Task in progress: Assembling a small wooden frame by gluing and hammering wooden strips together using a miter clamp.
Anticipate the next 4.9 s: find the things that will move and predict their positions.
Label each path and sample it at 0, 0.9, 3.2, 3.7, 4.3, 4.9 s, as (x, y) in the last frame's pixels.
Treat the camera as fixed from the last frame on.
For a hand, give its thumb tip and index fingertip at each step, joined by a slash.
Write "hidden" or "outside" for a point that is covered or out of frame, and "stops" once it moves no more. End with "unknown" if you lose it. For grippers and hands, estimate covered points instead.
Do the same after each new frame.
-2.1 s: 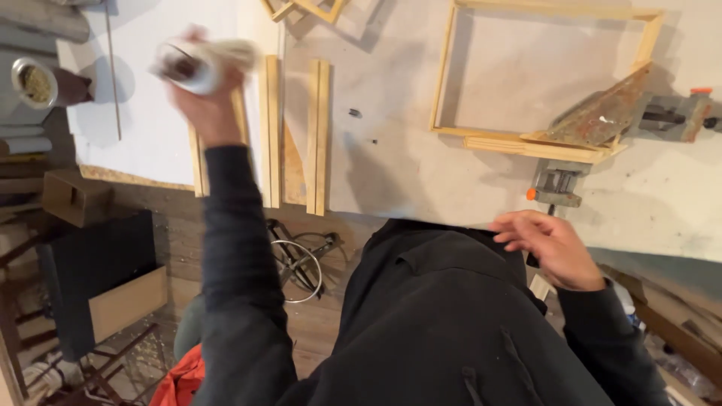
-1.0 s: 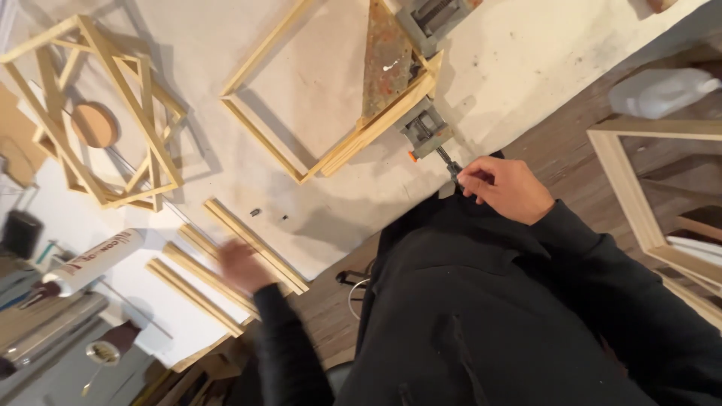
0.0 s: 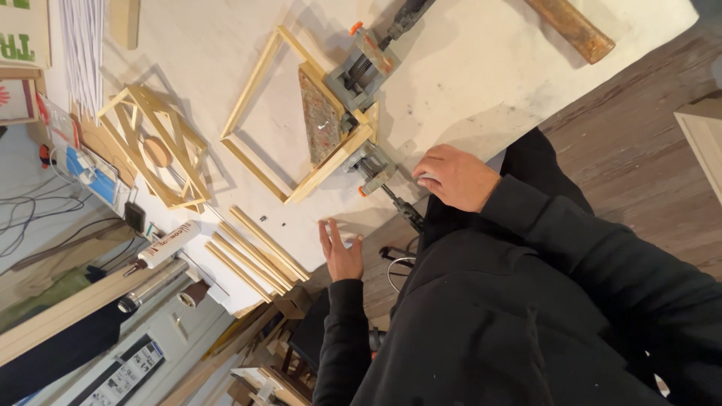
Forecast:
left hand: (359, 237)/(330, 220) (313, 207)/(285, 208) stops
right hand: (422, 185)/(419, 178) (378, 150)/(361, 128) (394, 146)/(375, 134) (407, 152)/(387, 145) (395, 154)/(369, 150) (396, 143)/(386, 126)

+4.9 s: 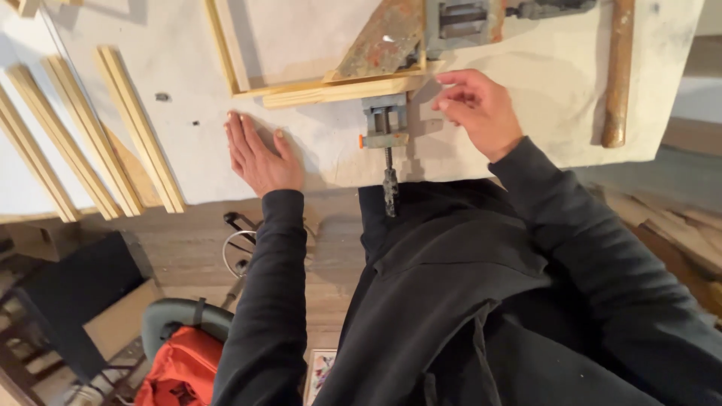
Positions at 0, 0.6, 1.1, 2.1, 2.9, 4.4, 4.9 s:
metal miter clamp: (397, 50) (397, 50) (397, 50) (397, 50) (405, 55) (388, 131) (390, 133)
rectangular wooden frame: (322, 34) (322, 34) (322, 34) (322, 34) (327, 20) (349, 64) (357, 68)
left hand: (279, 131)/(241, 114) (273, 129)/(237, 112) (352, 87)/(330, 42) (361, 85)/(335, 44) (395, 196)/(382, 182) (323, 221)/(311, 228) (305, 233)/(293, 226)
right hand: (445, 103)/(440, 81) (443, 88)/(428, 67) (427, 100)/(421, 62) (432, 95)/(427, 63) (540, 29)/outside (462, 183)/(481, 184) (508, 185)/(491, 210)

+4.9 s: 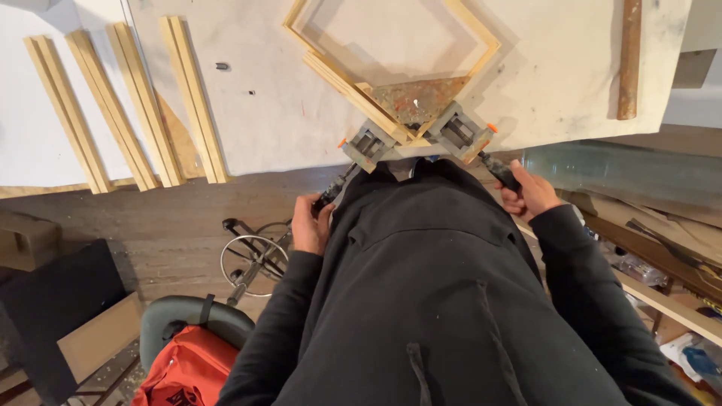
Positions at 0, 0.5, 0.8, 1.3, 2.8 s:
metal miter clamp: (415, 111) (409, 108) (407, 84) (410, 69) (402, 58)
rectangular wooden frame: (393, 47) (387, 44) (383, 25) (382, 12) (380, 2)
left hand: (331, 203)/(318, 197) (307, 195)/(319, 197) (307, 177)/(317, 194) (316, 163)/(310, 163) (384, 111)/(357, 79)
right hand: (516, 161)/(500, 185) (511, 163)/(502, 183) (513, 147)/(514, 143) (487, 122)/(505, 98) (412, 79)/outside

